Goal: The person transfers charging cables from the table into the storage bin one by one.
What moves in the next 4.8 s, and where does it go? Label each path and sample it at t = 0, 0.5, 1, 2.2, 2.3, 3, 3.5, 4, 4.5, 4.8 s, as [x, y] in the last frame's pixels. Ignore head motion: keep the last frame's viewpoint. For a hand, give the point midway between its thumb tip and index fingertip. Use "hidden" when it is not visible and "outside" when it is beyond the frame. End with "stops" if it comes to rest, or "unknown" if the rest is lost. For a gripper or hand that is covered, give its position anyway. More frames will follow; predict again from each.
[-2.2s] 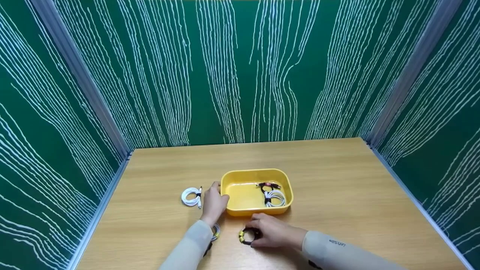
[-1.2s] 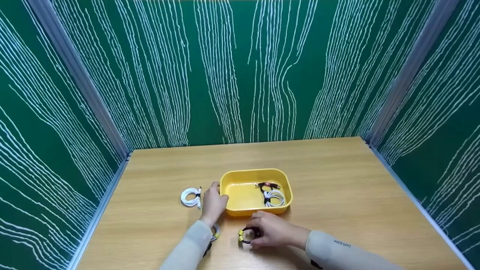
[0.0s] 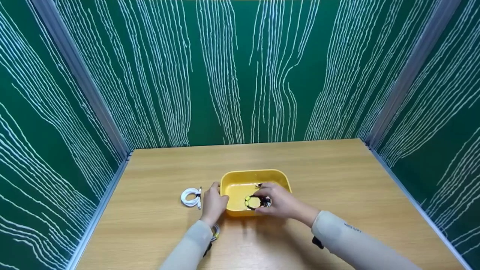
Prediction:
black coiled cable with yellow ties: [254, 202] [255, 193] [255, 192] [256, 202] stops
right hand: [264, 202] [264, 193] [265, 191] [265, 197] [265, 197] [269, 200] [270, 192] [277, 189] [287, 186] [292, 184]

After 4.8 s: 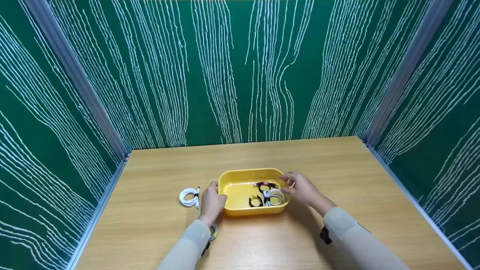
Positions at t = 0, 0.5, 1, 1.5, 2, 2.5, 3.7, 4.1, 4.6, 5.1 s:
gray coiled cable with yellow ties: [212, 232] [212, 232] [212, 232] [212, 232] [212, 232] [212, 232] [212, 232] [209, 232] [208, 232] [205, 223]
left hand: [232, 189] [232, 188] [232, 189] [232, 189] [231, 186] [224, 189] [219, 222] [220, 225] [219, 225] [217, 217]

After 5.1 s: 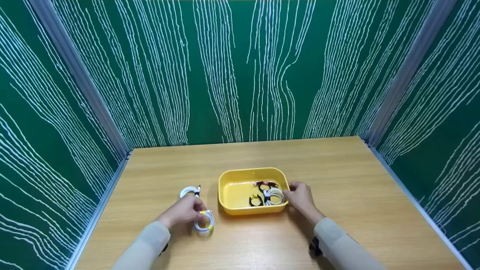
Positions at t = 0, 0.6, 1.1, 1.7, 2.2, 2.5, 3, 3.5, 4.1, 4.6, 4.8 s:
gray coiled cable with yellow ties: [204, 221] [205, 211] [215, 200] [225, 194] [233, 192] [237, 192] [240, 198] [241, 202] stops
left hand: [216, 215] [217, 205] [228, 195] [237, 187] [244, 185] [248, 186] [251, 194] [252, 198] [250, 202] [247, 200] [253, 195]

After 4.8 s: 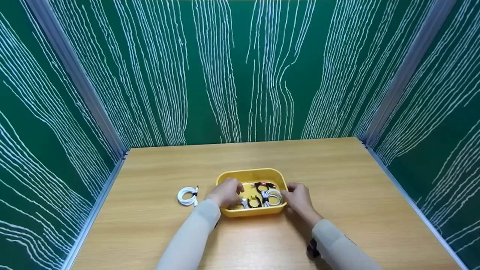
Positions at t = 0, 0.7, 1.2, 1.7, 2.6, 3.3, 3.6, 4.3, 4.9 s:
left hand: [252, 196] [251, 189] [241, 184] [225, 178] [201, 183] [198, 188] [198, 191] [197, 195] [197, 196]

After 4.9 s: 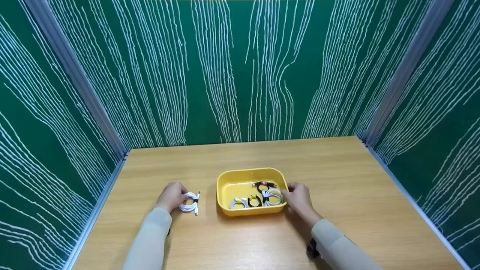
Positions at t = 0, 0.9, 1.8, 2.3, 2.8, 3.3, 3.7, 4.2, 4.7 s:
white coiled cable with black strap: [189, 202] [186, 199] [193, 182] [202, 179] [213, 180] [225, 183] [229, 184] [234, 188] [233, 186]
left hand: [198, 196] [196, 191] [202, 174] [212, 171] [223, 171] [235, 174] [239, 175] [244, 179] [243, 177]

